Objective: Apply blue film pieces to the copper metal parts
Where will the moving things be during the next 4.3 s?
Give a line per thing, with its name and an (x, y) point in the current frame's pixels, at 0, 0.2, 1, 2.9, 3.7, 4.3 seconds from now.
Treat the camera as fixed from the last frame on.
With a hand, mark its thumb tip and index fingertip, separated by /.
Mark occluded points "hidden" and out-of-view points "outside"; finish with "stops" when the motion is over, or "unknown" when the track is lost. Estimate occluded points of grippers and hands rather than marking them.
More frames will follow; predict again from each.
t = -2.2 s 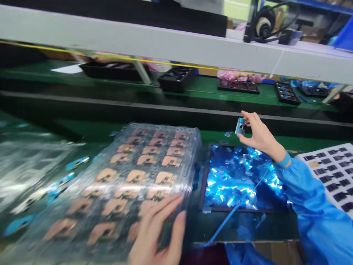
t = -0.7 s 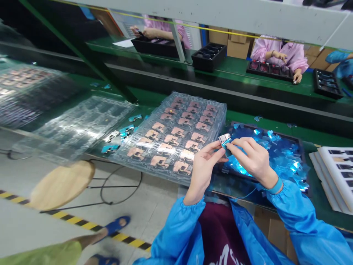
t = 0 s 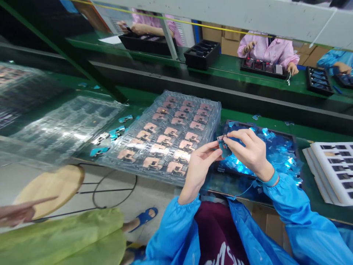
copper metal part: (223, 145) (220, 143) (187, 140) (175, 167) stops
copper metal part: hidden hidden hidden (272, 108) (220, 152) (216, 153)
left hand: (223, 149)/(220, 142) (220, 147)/(218, 141) (176, 143)/(179, 138) unknown
right hand: (228, 143)/(220, 142) (228, 148)/(219, 148) (255, 144)/(255, 142) (267, 115)/(276, 93) (225, 146)/(221, 148) (228, 162)/(220, 163)

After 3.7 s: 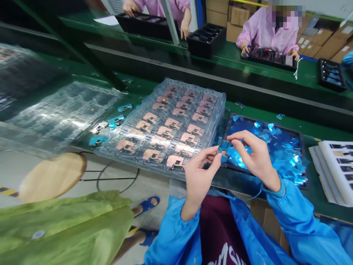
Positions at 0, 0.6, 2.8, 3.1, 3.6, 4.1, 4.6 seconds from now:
copper metal part: (224, 147) (220, 148) (183, 149) stops
copper metal part: hidden hidden (294, 120) (277, 116) (239, 143) (245, 151) (245, 153)
right hand: (231, 142)/(227, 143) (234, 158)/(225, 159) (281, 129)/(288, 127) (270, 126)/(276, 109) (252, 148)/(251, 140) (248, 148)/(247, 150) (250, 150)/(245, 148)

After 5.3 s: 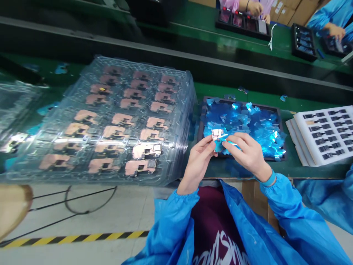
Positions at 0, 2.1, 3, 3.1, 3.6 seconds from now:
copper metal part: (219, 139) hidden (151, 136) stops
copper metal part: hidden hidden (230, 99) (214, 115) (208, 127)
right hand: (228, 146)/(221, 147) (281, 88)/(284, 88) (231, 108)/(228, 66) (216, 126)/(204, 86) (210, 119)/(208, 122)

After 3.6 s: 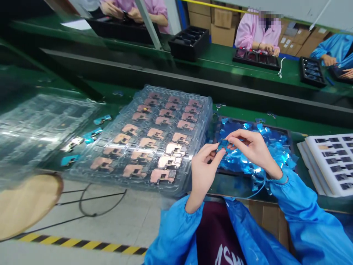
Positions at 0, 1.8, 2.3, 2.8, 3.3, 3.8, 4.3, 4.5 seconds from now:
copper metal part: (223, 145) hidden hidden (134, 171) stops
copper metal part: hidden hidden hidden (254, 117) (230, 145) (231, 151) (216, 146) (180, 149)
right hand: (228, 140)/(225, 142) (272, 125)/(275, 127) unknown

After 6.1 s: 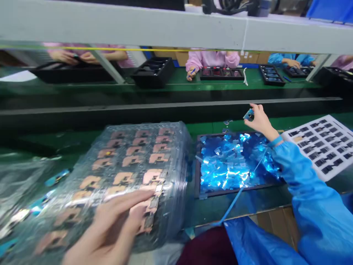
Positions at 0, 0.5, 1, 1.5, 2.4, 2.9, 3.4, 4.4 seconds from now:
copper metal part: (249, 114) (202, 172) (201, 173) (189, 174) (111, 210) (106, 215) stops
copper metal part: hidden hidden hidden hidden hidden (242, 121) (231, 116) (188, 166)
left hand: (161, 202)/(164, 187) (199, 177)/(199, 174) (201, 179)/(201, 172) (190, 177)/(188, 171) (111, 211)/(111, 207) unknown
right hand: (246, 124)/(250, 108) (202, 173)/(205, 170) (209, 167)/(201, 170) (213, 190)/(203, 197) (236, 152)/(233, 152) (243, 122)/(248, 116) (229, 123)/(232, 107) (191, 165)/(181, 168)

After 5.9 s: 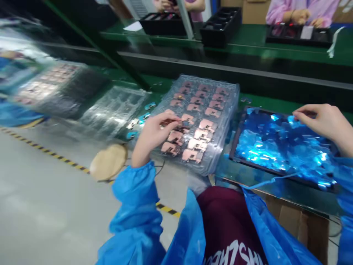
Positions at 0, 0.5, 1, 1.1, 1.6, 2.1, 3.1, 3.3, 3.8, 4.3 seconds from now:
copper metal part: hidden hidden (283, 101) (252, 127) (241, 138) (243, 138) (158, 111) (168, 117) (184, 117) (188, 119)
right hand: (293, 115)/(291, 116) (303, 119)/(318, 117) (280, 114)/(289, 81) (259, 137)/(253, 101) (245, 137)/(243, 138) (249, 140)/(242, 140) (276, 133)/(274, 134) (276, 135)/(275, 134) (282, 138)/(279, 136) (291, 107)/(291, 106)

